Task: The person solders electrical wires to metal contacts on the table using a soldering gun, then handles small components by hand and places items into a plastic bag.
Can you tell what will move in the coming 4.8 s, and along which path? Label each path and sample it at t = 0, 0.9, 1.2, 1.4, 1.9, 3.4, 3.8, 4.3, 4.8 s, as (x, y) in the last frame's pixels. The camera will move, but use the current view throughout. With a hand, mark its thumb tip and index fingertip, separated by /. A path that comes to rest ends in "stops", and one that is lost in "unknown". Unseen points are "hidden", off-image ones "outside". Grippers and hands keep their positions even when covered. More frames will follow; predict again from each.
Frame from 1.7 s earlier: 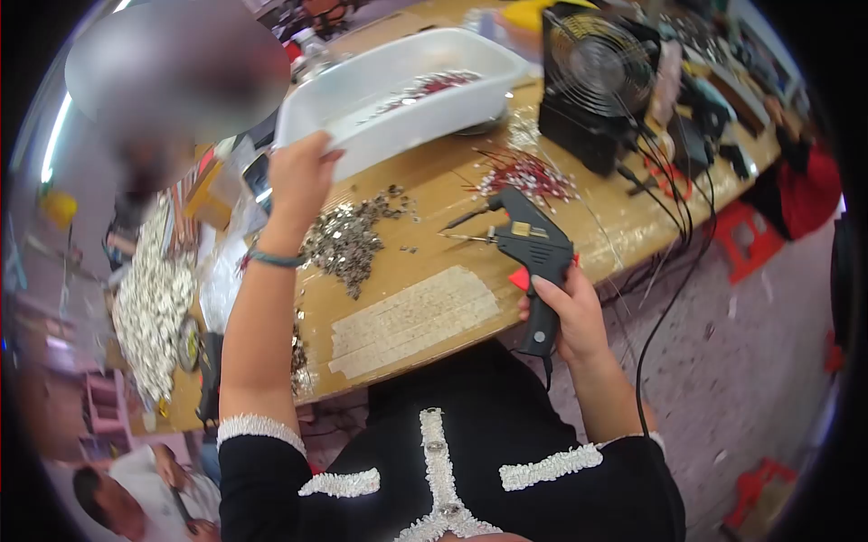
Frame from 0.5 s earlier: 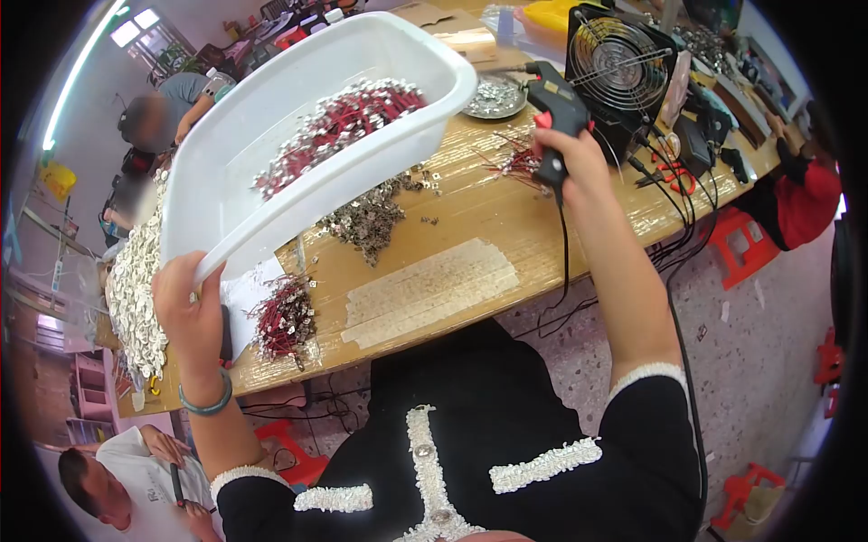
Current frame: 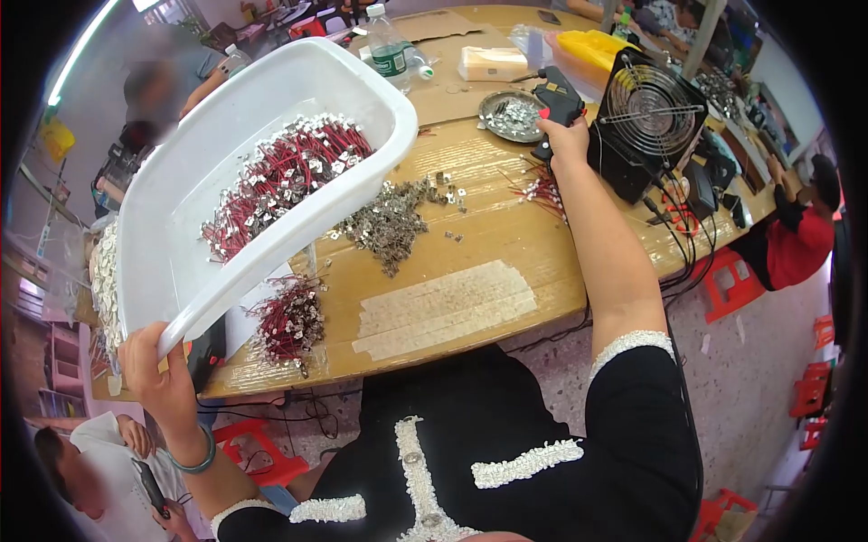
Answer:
white plastic tub of red wires: (264, 183) (273, 188) (302, 154) (372, 132) (468, 111) (454, 107) stops
black soldering gun with red trigger: (559, 103) (558, 122) (578, 190) (606, 248) (621, 256) (569, 238) (565, 238) (553, 238) (553, 238)
round metal dish of solder scraps: (514, 117) (497, 152) (501, 222) (518, 255) (526, 255) (477, 251) stops
left hand: (171, 334)/(162, 330) (190, 308)/(180, 302) (224, 258)/(213, 251) (292, 212)/(281, 203) (423, 155)/(416, 146) (441, 221)/(453, 219) (433, 225)/(437, 221) (426, 234)/(429, 230) (381, 264)/(406, 270)
right hand: (536, 122)/(557, 111) (533, 153)/(562, 132) (548, 229)/(577, 198) (570, 279)/(600, 251) (588, 291)/(609, 263) (587, 264)/(608, 231) (593, 270)/(612, 236) (595, 272)/(609, 241) (535, 242)/(536, 232)

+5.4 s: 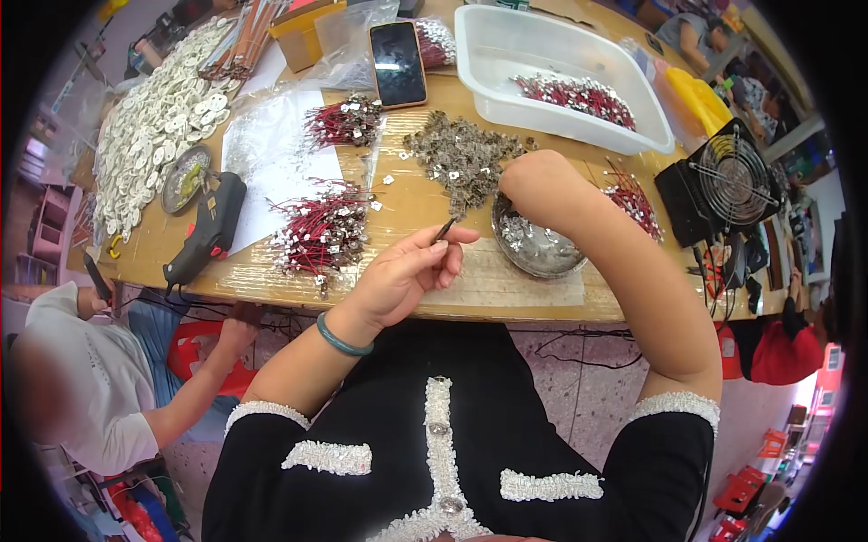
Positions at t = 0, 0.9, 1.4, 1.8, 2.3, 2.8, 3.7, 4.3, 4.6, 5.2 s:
dark pointed soldering tip: (443, 230) (427, 217) (423, 228) (404, 223) (409, 225) (419, 233) (447, 276) (439, 252) (436, 250) (431, 241)
dark metal soldering tip: hidden hidden (512, 180) (427, 238) (427, 242) (437, 250) (455, 268) (470, 263) (458, 267) (453, 268)
left hand: (441, 246)/(471, 236) (427, 226)/(455, 221) (423, 240)/(450, 230) (405, 235)/(433, 224) (409, 237)/(442, 231) (421, 243)/(450, 240) (452, 279)/(464, 260) (443, 254)/(454, 248) (436, 255)/(454, 250) (430, 248)/(451, 246)
right hand: (525, 198)/(526, 196) (526, 213)/(524, 208) (526, 180)/(511, 169) (456, 240)/(459, 232) (455, 252)/(456, 243) (458, 258)/(461, 248) (452, 288)/(457, 261) (479, 270)/(484, 255) (463, 277)/(467, 262) (455, 273)/(463, 259)

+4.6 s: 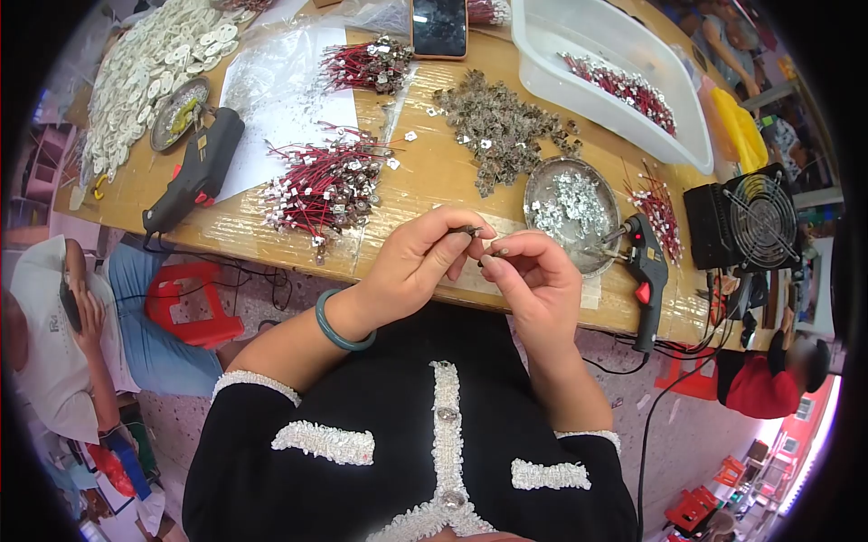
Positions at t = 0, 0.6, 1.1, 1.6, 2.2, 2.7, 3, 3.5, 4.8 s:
dark pointed soldering tip: (464, 230) (460, 220) (461, 218) (465, 223) (465, 222) (459, 212) (455, 206) (449, 208) (455, 233)
dark metal soldering tip: (490, 257) (486, 258) (486, 256) (486, 250) (483, 251) (477, 251) (472, 252) (456, 252) (454, 254)
left hand: (464, 237)/(484, 234) (458, 228)/(481, 228) (459, 228)/(480, 226) (460, 229)/(483, 222) (461, 230)/(481, 229) (453, 218)/(471, 228) (447, 212)/(469, 224) (441, 214)/(462, 229) (448, 225)/(464, 203)
right hand: (489, 266)/(497, 250) (482, 261)/(492, 246) (488, 258)/(494, 241) (492, 254)/(497, 237) (487, 258)/(493, 243) (479, 258)/(486, 243) (475, 256)/(482, 240) (456, 260)/(466, 244) (480, 271)/(492, 241)

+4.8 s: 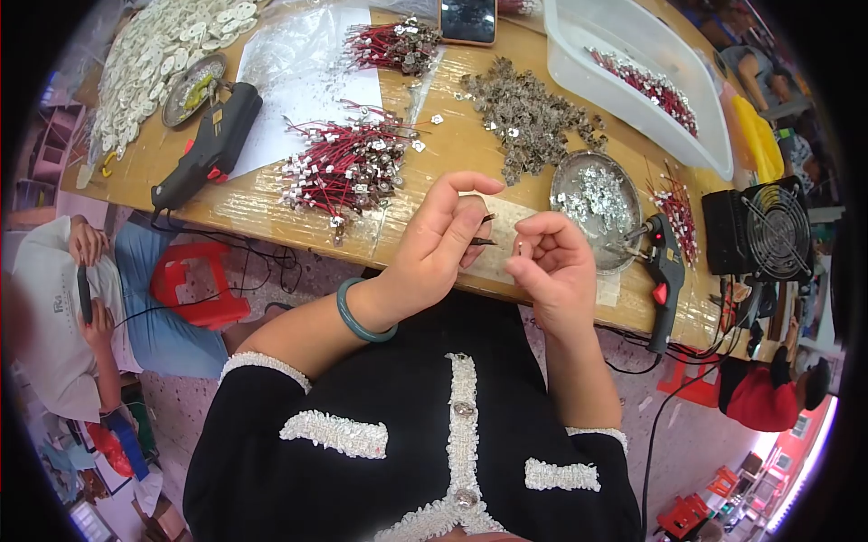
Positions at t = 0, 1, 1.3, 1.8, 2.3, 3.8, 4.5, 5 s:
dark pointed soldering tip: (484, 220) (494, 234) (277, 234) (108, 252) (133, 265) (201, 281) (317, 189) (403, 130)
dark metal soldering tip: (483, 241) (499, 256) (491, 250) (114, 256) (137, 267) (206, 285) (285, 215) (383, 150)
left hand: (478, 211)/(494, 190) (483, 225)/(506, 212) (487, 226)/(509, 216) (105, 258)/(106, 249) (129, 275)/(131, 272) (194, 284)/(198, 279) (298, 183)/(314, 179) (427, 95)/(421, 92)
right hand: (508, 260)/(521, 230) (489, 267)/(500, 254) (489, 265)/(502, 251) (480, 266)/(484, 239) (483, 258)/(485, 233) (474, 252)/(478, 226) (432, 236)/(438, 217) (455, 89)/(412, 78)

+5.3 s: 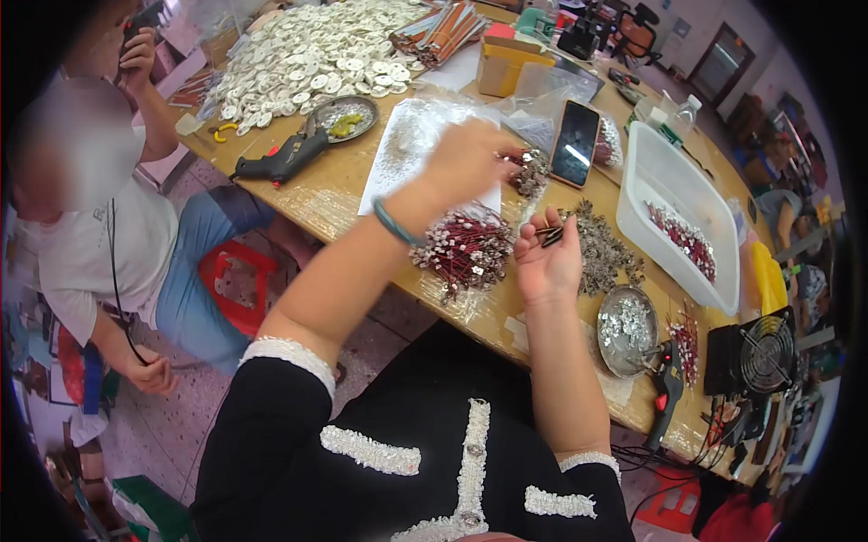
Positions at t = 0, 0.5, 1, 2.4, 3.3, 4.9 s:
dark pointed soldering tip: (549, 232) (524, 239) (533, 242) (486, 160) hidden hidden
dark metal soldering tip: (552, 240) (525, 248) (535, 249) (489, 168) hidden hidden
clear plastic bag: (431, 129) (410, 96) (444, 173) (450, 137) (475, 127) (428, 99)
left hand: (505, 172)/(506, 154) (364, 86)/(383, 74) (372, 126)/(386, 121) (428, 147)/(422, 141) (432, 157)/(443, 122) (400, 143)/(405, 120)
right hand: (571, 219)/(550, 211) (533, 216)/(517, 206) (502, 227)/(499, 228) (450, 164)/(455, 172) (449, 158)/(440, 161) (447, 262)/(462, 208)

